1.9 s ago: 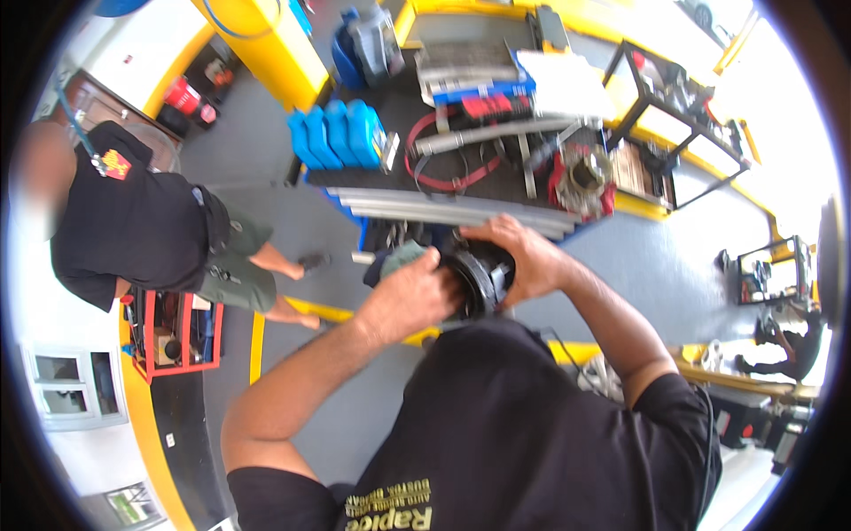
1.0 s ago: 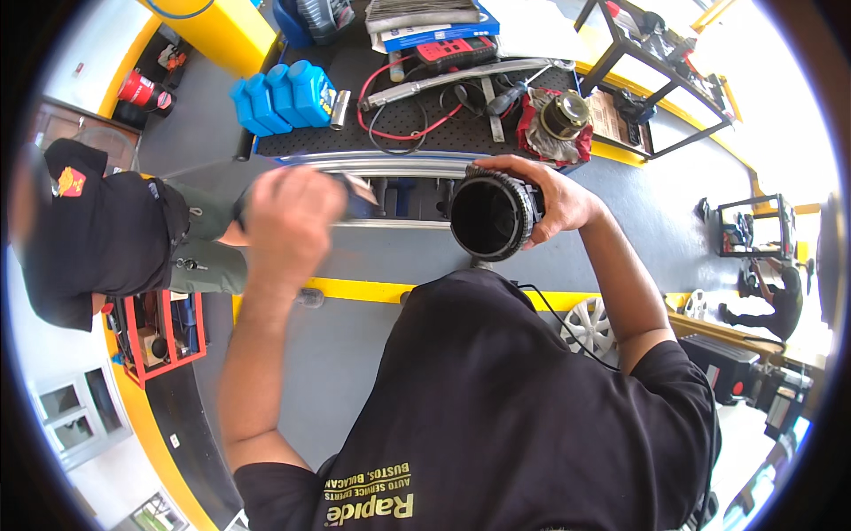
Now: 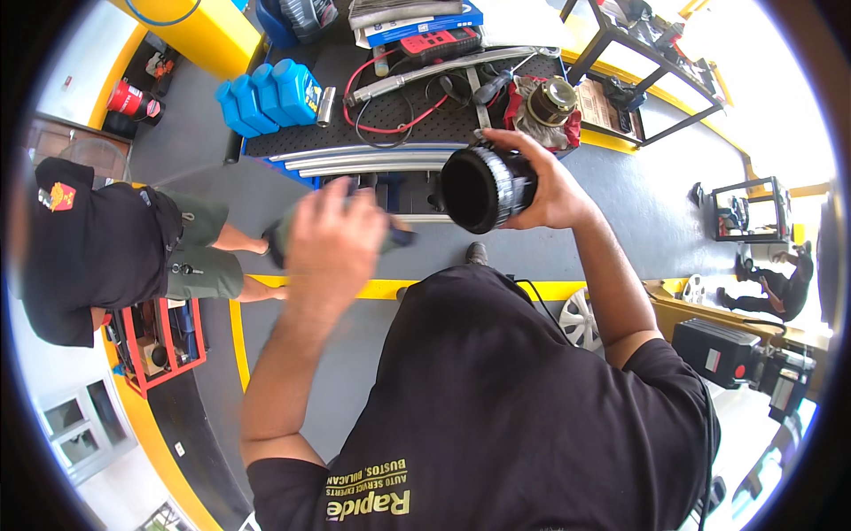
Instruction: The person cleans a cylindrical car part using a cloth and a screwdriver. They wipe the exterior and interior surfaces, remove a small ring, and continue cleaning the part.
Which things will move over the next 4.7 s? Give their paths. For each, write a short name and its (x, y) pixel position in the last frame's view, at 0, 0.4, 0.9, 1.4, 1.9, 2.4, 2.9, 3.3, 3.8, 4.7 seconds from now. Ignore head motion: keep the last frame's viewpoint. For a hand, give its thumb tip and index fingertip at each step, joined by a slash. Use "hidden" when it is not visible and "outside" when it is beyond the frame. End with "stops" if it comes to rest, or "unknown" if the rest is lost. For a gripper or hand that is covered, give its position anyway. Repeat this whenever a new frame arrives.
black cylindrical filter housing: (488, 187) (500, 171) (465, 193) (485, 161) (441, 178) (408, 147) (336, 147) (331, 159) (353, 188) (333, 192)
green, navy and tan cloth: (372, 231) (311, 215) (398, 142) (238, 179) (370, 195) (347, 196) (419, 210) (526, 112) (415, 172) (397, 166)
left hand: (361, 233)/(369, 211) (288, 209)/(299, 172) (408, 148)/(381, 124) (219, 151)/(226, 138) (459, 237)/(395, 130) (421, 191)/(368, 133) (380, 194)/(336, 145) (367, 213)/(303, 145) (366, 212)/(318, 155) (348, 209)/(291, 183)
right hand: (500, 227)/(484, 131) (520, 221)/(514, 94) (476, 224)/(461, 109) (498, 218)/(521, 87) (438, 278)/(469, 94) (476, 173)/(476, 144) (429, 227)/(402, 183) (538, 145)/(520, 95) (424, 247)/(391, 216) (392, 264)/(371, 227)

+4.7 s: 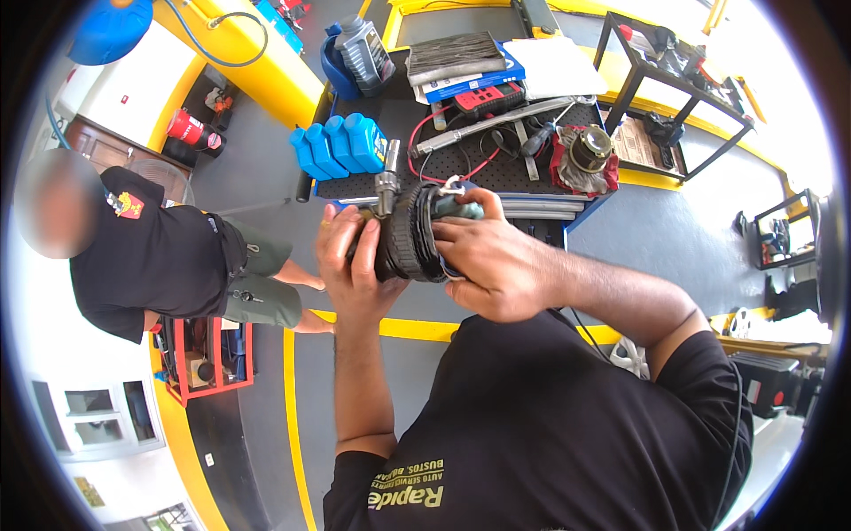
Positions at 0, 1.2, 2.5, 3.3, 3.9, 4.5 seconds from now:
black cylindrical filter housing: (406, 232) (451, 265) (443, 200) (413, 188) (437, 189) (438, 175)
green, navy and tan cloth: (459, 212) (409, 236) (492, 225) (437, 206) (485, 201) (482, 192)
left hand: (416, 248)/(373, 222) (468, 294)/(412, 218) (419, 218)/(415, 192) (404, 192)/(413, 175) (409, 181)/(413, 168) (458, 195)/(403, 162)
right hand: (454, 292)/(437, 262) (429, 213)/(419, 197) (471, 229)/(473, 188) (445, 223)/(432, 188) (477, 196)/(467, 162) (476, 206)/(473, 166)

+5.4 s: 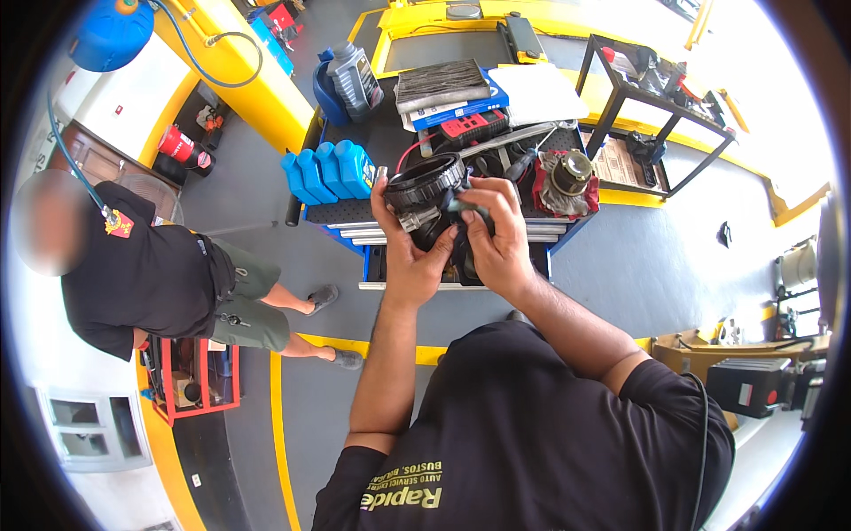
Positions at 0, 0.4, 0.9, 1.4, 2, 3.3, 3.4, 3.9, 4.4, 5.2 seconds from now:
black cylindrical filter housing: (428, 199) (438, 207) (441, 221) (431, 213) (417, 209) (411, 216) (402, 210) (380, 214) (385, 215) (385, 225)
green, navy and tan cloth: (465, 219) (484, 245) (484, 258) (470, 254) (459, 241) (481, 199) (443, 209) (412, 233) (414, 237) (408, 223)
left hand: (455, 231)/(380, 177) (466, 239)/(394, 180) (461, 246)/(393, 187) (459, 241)/(388, 188) (453, 236)/(369, 190) (395, 227)/(395, 199) (390, 222)/(395, 202) (372, 227)/(382, 204) (361, 235)/(387, 210) (374, 241)/(374, 222)
right hand: (467, 213)/(461, 191) (477, 193)/(479, 193) (472, 193)/(468, 197) (466, 221)/(469, 214) (458, 239)/(465, 198) (482, 167)/(485, 157) (450, 214)/(452, 195) (421, 241)/(418, 217) (416, 259)/(407, 241) (408, 250)/(402, 231)

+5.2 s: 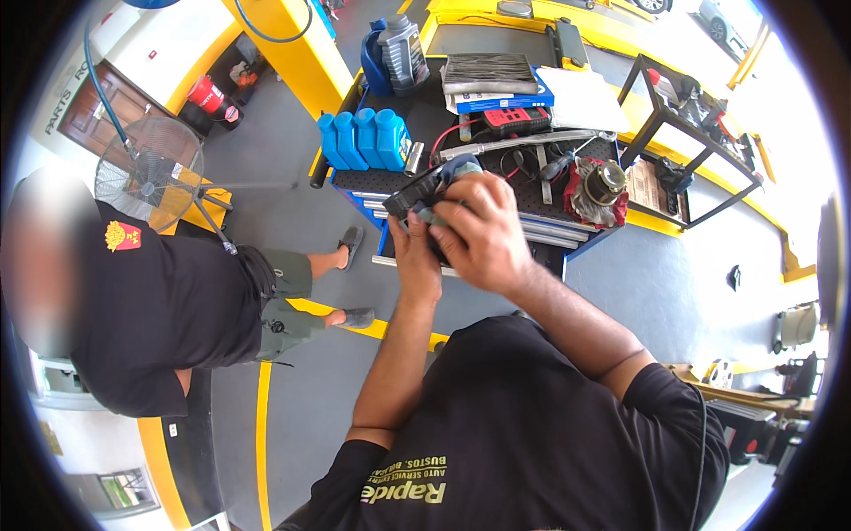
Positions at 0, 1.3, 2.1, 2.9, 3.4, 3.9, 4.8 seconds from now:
green, navy and tan cloth: (445, 199) (460, 246) (459, 222) (482, 243) (493, 235) (454, 232) (514, 219)
left hand: (405, 213)/(406, 194) (378, 217)/(412, 184) (401, 217)/(414, 183) (438, 215)/(430, 189) (405, 219)/(425, 184) (400, 206)/(426, 185) (399, 206)/(406, 181)
right hand: (440, 227)/(438, 207) (453, 229)/(458, 203) (448, 246)/(449, 218) (473, 213)/(479, 190) (495, 195)/(482, 187) (454, 242)/(463, 200) (536, 181)/(514, 174)

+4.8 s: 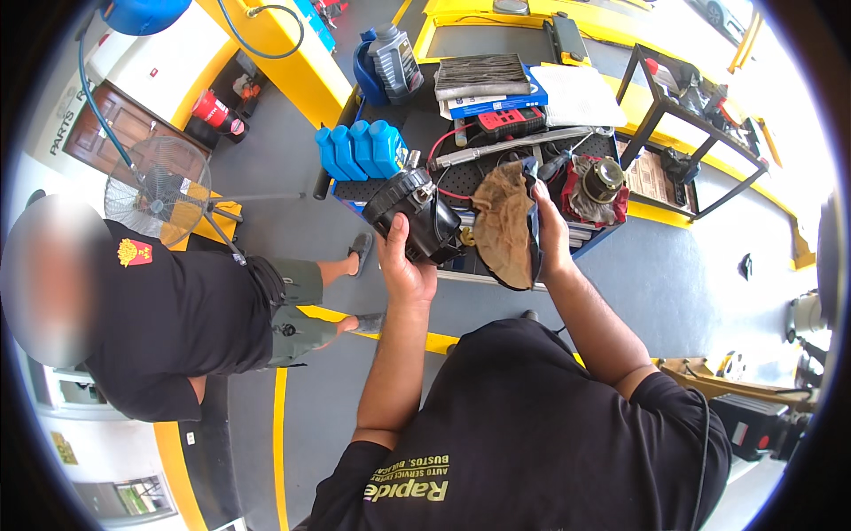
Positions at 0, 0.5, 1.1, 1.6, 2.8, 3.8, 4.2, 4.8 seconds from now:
black cylindrical filter housing: (415, 216) (421, 213) (400, 210) (407, 201) (412, 208) (385, 223) (396, 211) (419, 218)
green, navy and tan cloth: (508, 223) (465, 245) (507, 215) (460, 232) (455, 239) (513, 215) (461, 259) (501, 234)
left hand: (393, 218)/(400, 192) (415, 204)/(406, 192) (379, 209)/(380, 185) (389, 201)/(385, 178) (403, 199)/(395, 186) (356, 222)/(370, 198) (387, 211)/(366, 194) (388, 219)/(399, 195)
right hand: (528, 184)/(506, 178) (457, 244)/(464, 220) (507, 201)/(504, 175) (452, 241)/(460, 215) (457, 235)/(463, 204) (532, 167)/(490, 160) (458, 236)/(453, 215) (504, 194)/(484, 192)

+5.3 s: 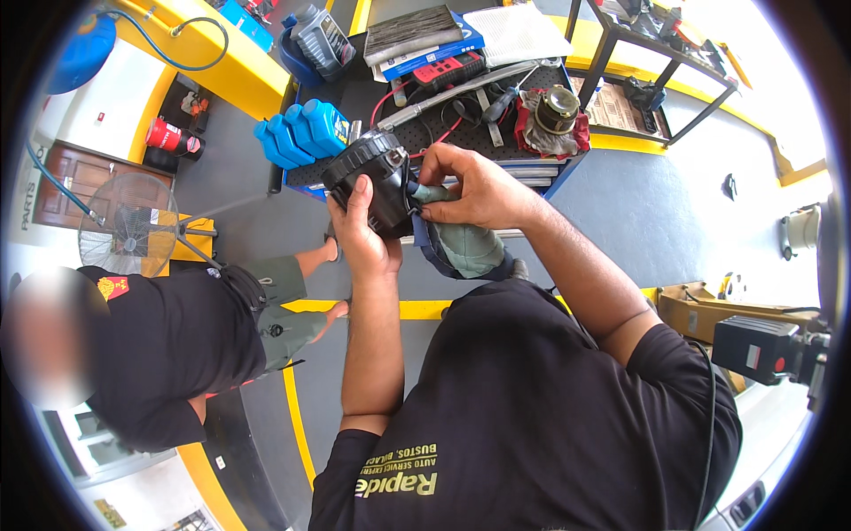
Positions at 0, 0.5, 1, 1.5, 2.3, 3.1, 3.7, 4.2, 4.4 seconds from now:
black cylindrical filter housing: (374, 185) (384, 185) (396, 166) (392, 190) (338, 209) (334, 227) (357, 206) (362, 210) (368, 220)
green, navy and tan cloth: (459, 239) (510, 164) (446, 191) (464, 202) (458, 142) (338, 208) (396, 181) (395, 205) (399, 193)
left hand: (354, 181)/(352, 160) (356, 187)/(367, 159) (378, 185)/(381, 151) (429, 253)/(365, 155) (376, 237)/(279, 195) (352, 225)/(304, 180) (348, 217)/(330, 173) (373, 228)/(359, 186) (368, 223)/(357, 187)
right hand: (426, 217)/(424, 188) (502, 126)/(496, 122) (432, 204)/(432, 151) (447, 182)/(448, 156) (492, 107)/(456, 103) (365, 199)/(338, 177) (394, 175)/(371, 148) (400, 217)/(378, 183) (392, 193)/(378, 162)

